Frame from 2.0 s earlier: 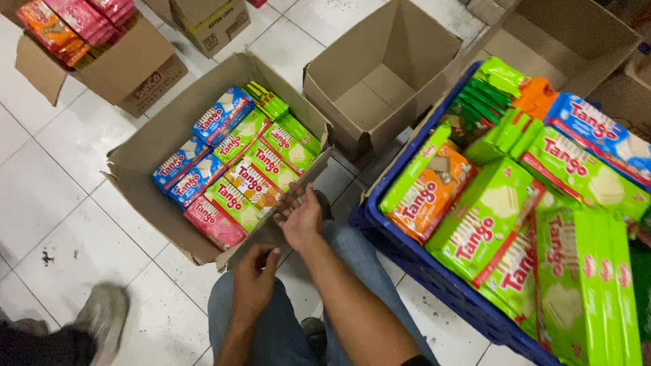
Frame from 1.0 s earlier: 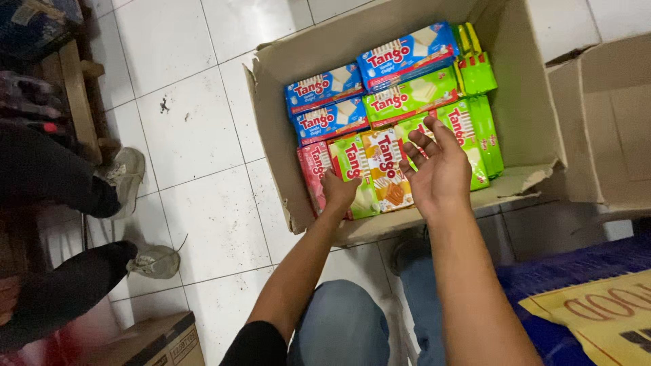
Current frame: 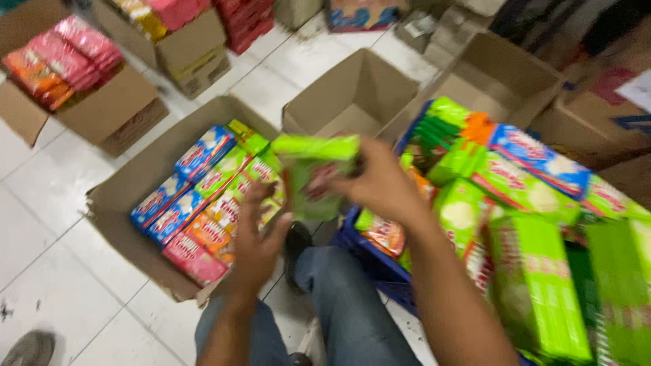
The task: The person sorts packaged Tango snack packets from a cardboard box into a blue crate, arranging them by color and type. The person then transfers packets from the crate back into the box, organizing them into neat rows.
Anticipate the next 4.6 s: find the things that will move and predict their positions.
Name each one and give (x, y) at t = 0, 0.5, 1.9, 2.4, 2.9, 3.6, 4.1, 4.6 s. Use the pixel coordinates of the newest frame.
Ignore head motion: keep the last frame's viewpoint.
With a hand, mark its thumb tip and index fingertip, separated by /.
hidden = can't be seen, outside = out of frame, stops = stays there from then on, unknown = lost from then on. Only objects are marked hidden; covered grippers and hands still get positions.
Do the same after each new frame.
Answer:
light green Tango wafer packet: (315, 178) (441, 128) (436, 138) (436, 140) (438, 135) (439, 148) (446, 150) (446, 150)
left hand: (293, 224)/(271, 193) (376, 228)/(376, 206) (376, 233)/(375, 212) (346, 269)/(325, 230) (302, 317)/(294, 284) (304, 316)/(298, 285) (259, 271)/(261, 280) (196, 234)/(188, 221)
right hand: (326, 187)/(325, 152) (454, 140)/(474, 121) (443, 152)/(458, 138) (445, 157)/(459, 143) (440, 155)/(457, 146) (446, 148)/(486, 123) (245, 234)/(235, 218) (231, 255)/(225, 238)

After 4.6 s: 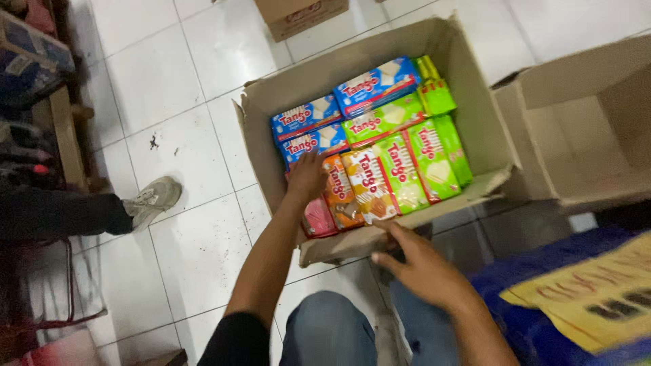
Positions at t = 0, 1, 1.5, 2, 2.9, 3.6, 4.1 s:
light green Tango wafer packet: (384, 119) (386, 111) (368, 188) outside outside outside outside
left hand: (329, 177)/(327, 157) (367, 123)/(362, 122) (341, 239)/(342, 208) (347, 271)/(353, 304) outside outside outside
right hand: (377, 260)/(374, 227) (374, 254)/(375, 216) (413, 267)/(426, 230) outside outside outside outside

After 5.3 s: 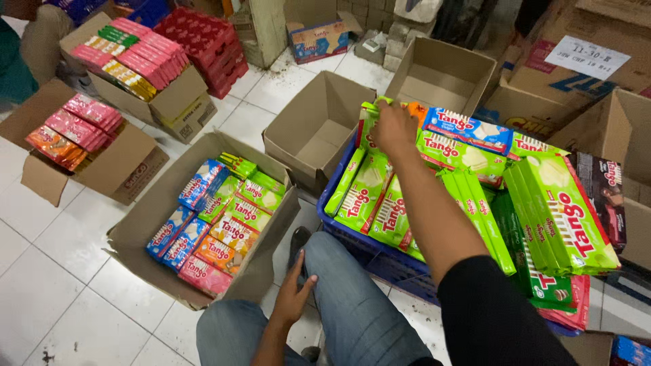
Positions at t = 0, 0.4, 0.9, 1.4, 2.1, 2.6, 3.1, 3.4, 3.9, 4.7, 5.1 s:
light green Tango wafer packet: (370, 126) (394, 98) (371, 184) (358, 197) (368, 189) (373, 178) (366, 183) (363, 185) (373, 185) (378, 176) (380, 173)
stack of light green Tango packets: (478, 219) (478, 219) (478, 219) (478, 219) (478, 219) (478, 219) (478, 219) (478, 219) (478, 219) (458, 218) (458, 216)
left hand: (316, 279)/(302, 254) (317, 278)/(303, 253) (339, 243)/(325, 220) (335, 222)/(331, 206) (335, 213)/(329, 205) (391, 228)/(389, 226) (363, 221)/(352, 190) (346, 223)/(340, 186) (364, 220)/(356, 187) (387, 199)/(395, 179) (390, 199)/(398, 175)
right hand: (378, 135)/(381, 112) (412, 84)/(416, 65) (386, 164)/(390, 152) (364, 189)/(364, 170) (397, 171)/(390, 162) (419, 154)/(404, 146) (400, 184)/(375, 185) (391, 193)/(367, 198) (423, 167)/(397, 157) (455, 226)/(457, 193) (452, 224)/(457, 191)

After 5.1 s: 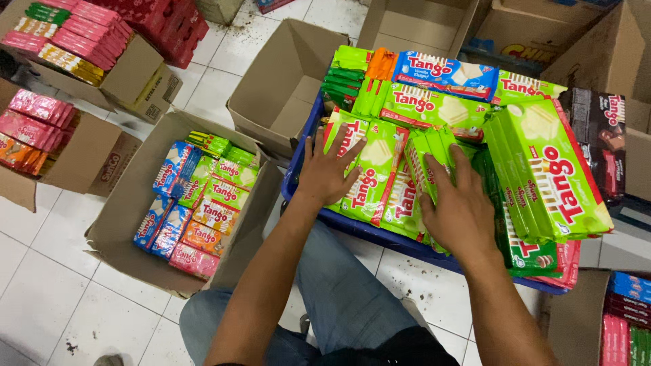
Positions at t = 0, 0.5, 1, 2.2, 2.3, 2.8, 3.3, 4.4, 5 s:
light green Tango wafer packet: (342, 147) (344, 145) (333, 156) (337, 158) stops
stack of light green Tango packets: (437, 183) (443, 182) (445, 185) (436, 186) (435, 185) (440, 185) (466, 168) hidden hidden
left hand: (358, 174)/(365, 146) (379, 189)/(367, 143) (349, 175)/(335, 128) (329, 156)/(327, 141) (336, 165)/(328, 141) (327, 161)/(315, 139) (255, 271)/(244, 248) (243, 216)/(244, 199) (246, 188)/(255, 176)
right hand: (424, 201)/(428, 162) (429, 198)/(436, 160) (430, 197)/(438, 159) (423, 204)/(433, 163) (424, 203)/(435, 162) (423, 212)/(456, 157) (447, 194)/(483, 155) (219, 241)/(217, 235) (226, 225)/(219, 215)

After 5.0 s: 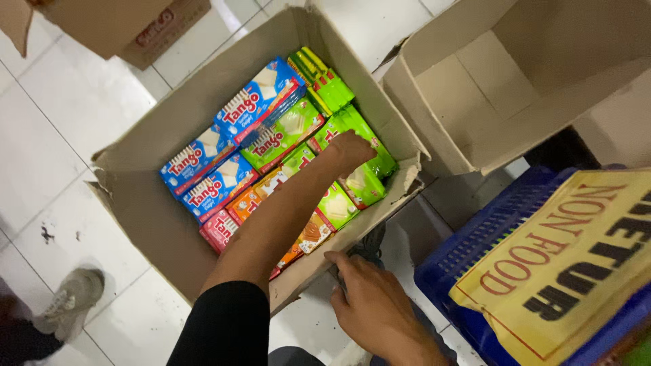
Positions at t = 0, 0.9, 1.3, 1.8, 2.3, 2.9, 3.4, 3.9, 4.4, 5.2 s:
light green Tango wafer packet: (351, 163) outside outside outside outside stops
light green Tango wafer packet: (323, 191) (323, 191) (323, 191) (323, 191) (323, 191) (323, 191) (322, 188) (387, 323) hidden outside
left hand: (345, 175)/(364, 164) outside outside outside outside (316, 261)/(311, 238) (336, 208)/(355, 195) (359, 317)/(383, 304) outside outside
right hand: (337, 296)/(327, 262) outside outside outside outside (361, 290)/(356, 276) (349, 303)/(342, 273) outside unknown

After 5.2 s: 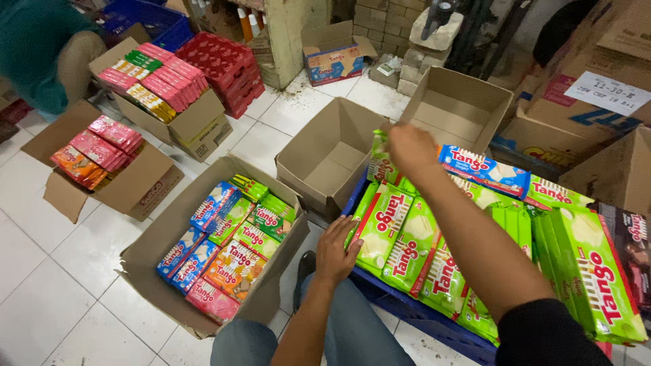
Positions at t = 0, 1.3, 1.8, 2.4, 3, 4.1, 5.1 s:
light green Tango wafer packet: (384, 163) (383, 164) (381, 150) (353, 192) (342, 207) (344, 211) (338, 218)
left hand: (363, 245)/(357, 228) (345, 242)/(354, 225) (344, 244)/(349, 227) (323, 224)/(329, 220) (327, 240)/(329, 224) (343, 239)/(336, 226) (344, 241)/(337, 222)
right hand: (390, 150)/(394, 147) (387, 169)/(381, 150) (396, 139)/(388, 120) (387, 171)/(374, 163) (367, 193)/(355, 190) (373, 198)/(355, 199) (364, 211)/(345, 220)

